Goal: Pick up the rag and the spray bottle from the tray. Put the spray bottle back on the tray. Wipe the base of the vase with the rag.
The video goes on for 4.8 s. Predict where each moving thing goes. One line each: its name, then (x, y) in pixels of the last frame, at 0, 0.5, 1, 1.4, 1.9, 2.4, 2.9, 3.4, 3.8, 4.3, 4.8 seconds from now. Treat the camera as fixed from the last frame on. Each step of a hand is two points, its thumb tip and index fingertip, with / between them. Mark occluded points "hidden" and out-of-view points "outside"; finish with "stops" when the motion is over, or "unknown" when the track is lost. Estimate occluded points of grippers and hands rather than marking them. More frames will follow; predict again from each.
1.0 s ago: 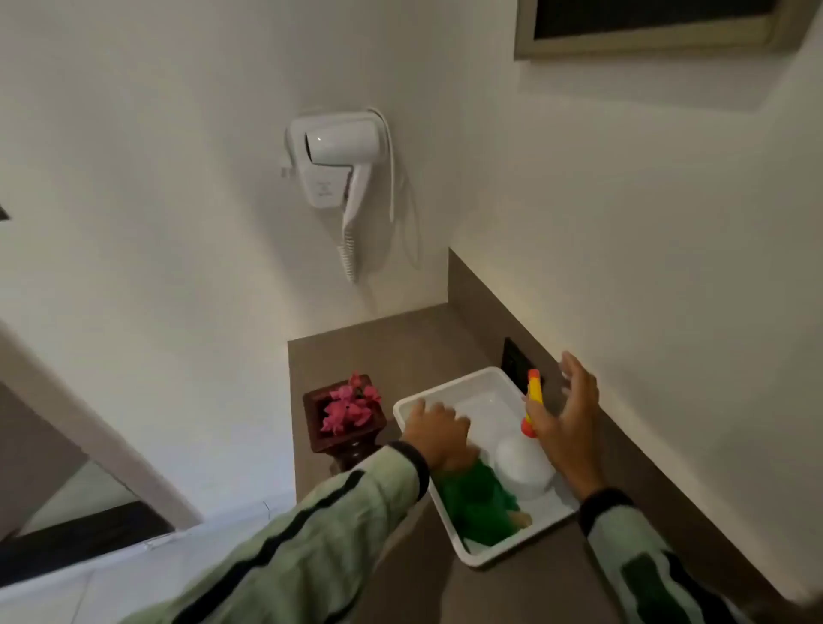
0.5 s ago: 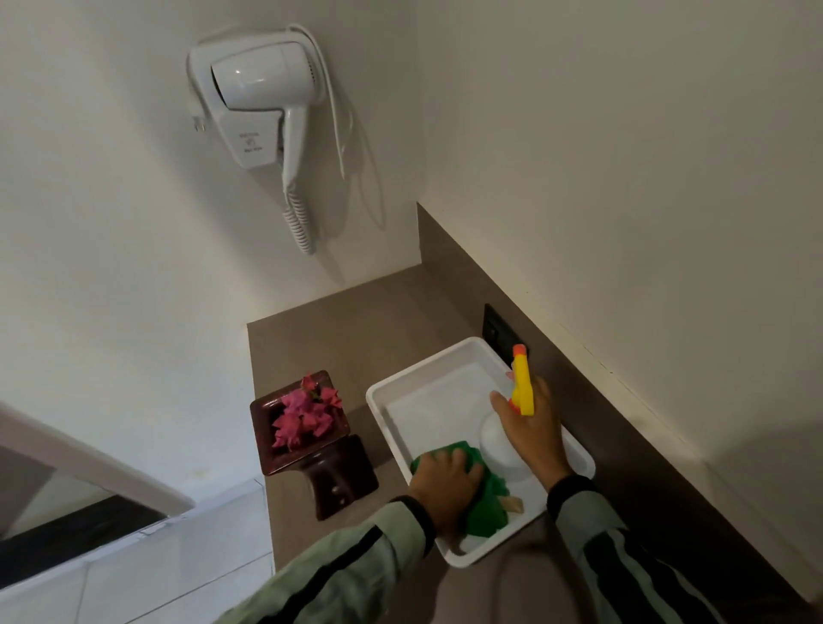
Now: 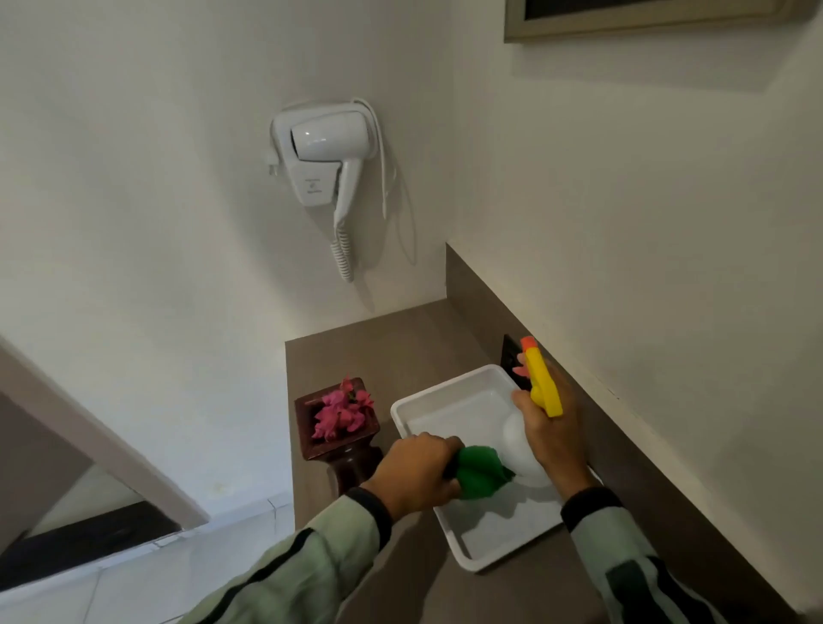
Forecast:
green rag: (476, 472) (288, 585) outside (276, 607) (304, 584) (356, 585) (385, 476) (366, 488) (332, 513) (379, 467) (329, 479)
white spray bottle with yellow nozzle: (531, 434) (496, 599) outside (499, 514) (513, 427) stops
left hand: (460, 476)/(457, 454) (282, 583)/(257, 551) outside/(205, 615) (271, 598)/(250, 568) (293, 554)/(285, 529) (352, 537)/(366, 508) (325, 437)/(305, 371) (335, 442)/(324, 378) stops
right hand: (518, 388)/(523, 349) (441, 545)/(443, 549) (442, 568)/(453, 585) (484, 447)/(488, 456) (509, 409)/(519, 401) (350, 589)/(354, 543) (377, 494)/(412, 459) (346, 510)/(386, 483) (310, 540)/(348, 501) (365, 475)/(413, 454) (303, 497)/(353, 466)

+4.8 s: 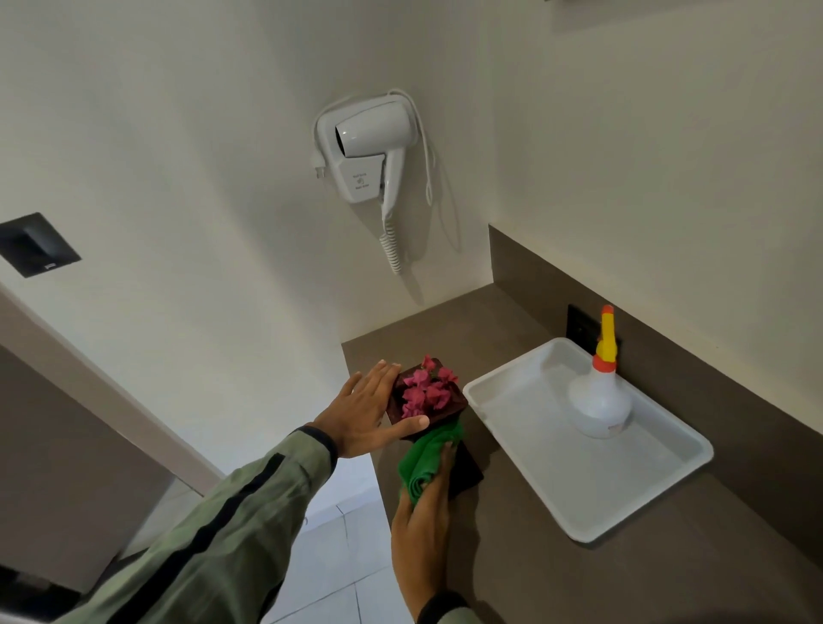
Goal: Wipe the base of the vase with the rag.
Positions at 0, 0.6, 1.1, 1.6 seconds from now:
green rag: (427, 458) (468, 453) (427, 493) (457, 501)
left hand: (425, 420)/(399, 365) (424, 421)/(399, 363) (424, 421)/(399, 362) (360, 480)/(344, 469)
right hand: (400, 481)/(446, 445) (457, 483)/(490, 443) (405, 538)/(428, 485) (457, 499)/(472, 474)

